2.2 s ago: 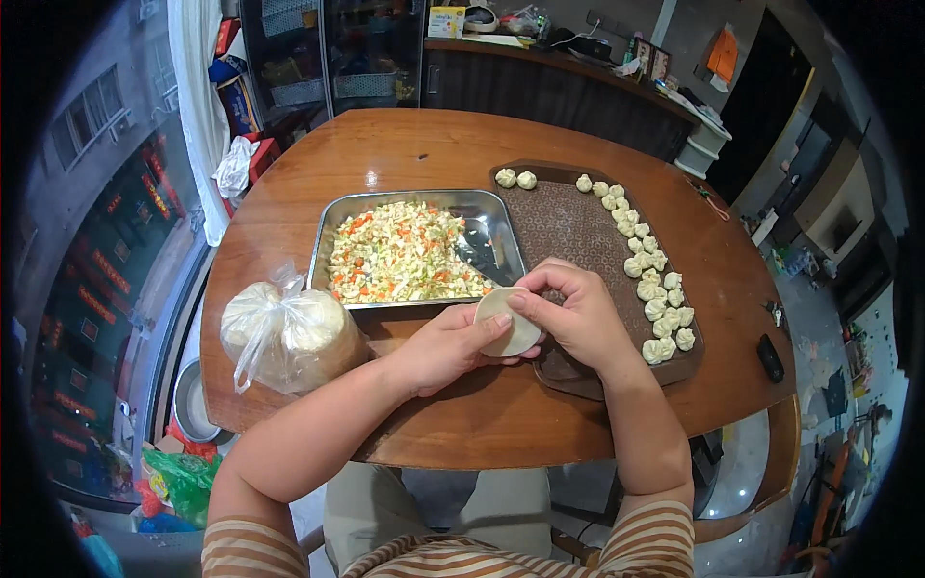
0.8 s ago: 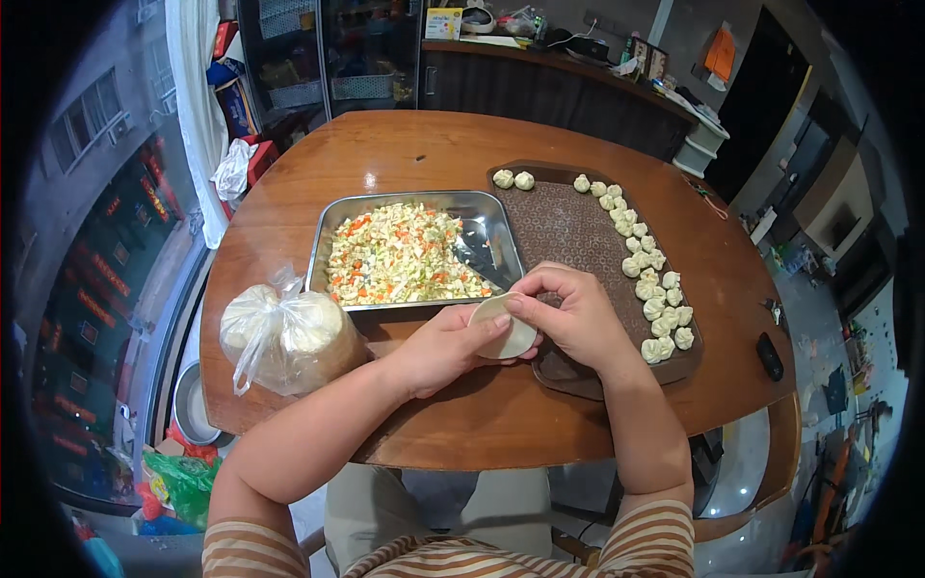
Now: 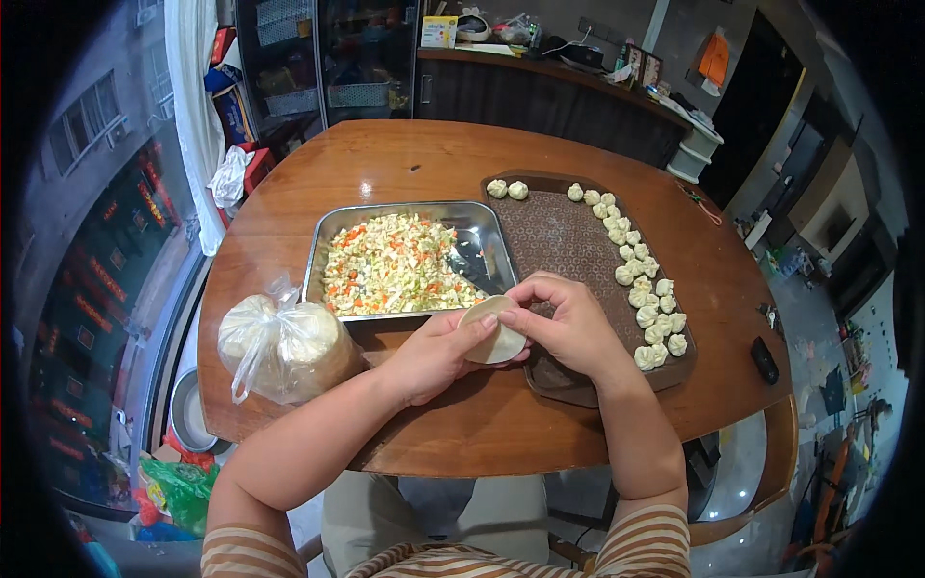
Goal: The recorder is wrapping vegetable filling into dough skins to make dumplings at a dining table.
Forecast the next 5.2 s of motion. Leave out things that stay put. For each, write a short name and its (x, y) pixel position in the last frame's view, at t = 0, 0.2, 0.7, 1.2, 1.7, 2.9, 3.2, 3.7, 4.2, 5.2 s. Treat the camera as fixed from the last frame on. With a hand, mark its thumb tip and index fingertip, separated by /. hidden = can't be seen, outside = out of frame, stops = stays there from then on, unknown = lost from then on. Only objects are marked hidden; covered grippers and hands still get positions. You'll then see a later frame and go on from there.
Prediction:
left hand: (494, 314)/(522, 323) (497, 319)/(521, 326) (495, 319)/(520, 324) (495, 317)/(521, 327) (499, 323)/(521, 327) (502, 333)/(520, 330) (500, 329)/(521, 328) stops

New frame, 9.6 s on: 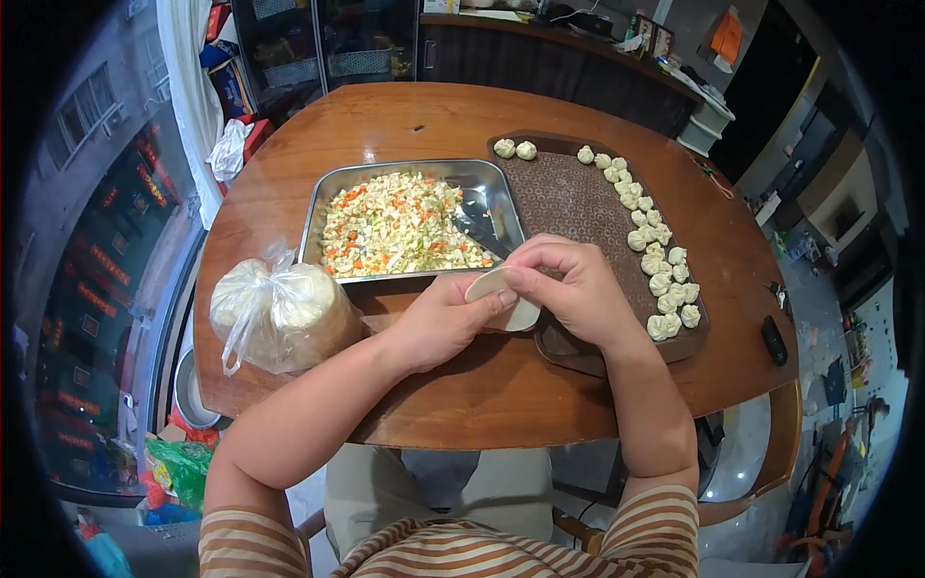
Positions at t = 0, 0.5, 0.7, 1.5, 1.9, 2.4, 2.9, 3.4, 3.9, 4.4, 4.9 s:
left hand: (512, 293)/(530, 295) (512, 291)/(529, 297) (511, 288)/(530, 295) (502, 276)/(528, 290) (499, 275)/(525, 288) (502, 274)/(531, 289) (505, 280)/(529, 291) (503, 277)/(531, 287) (508, 289)/(530, 286) stops

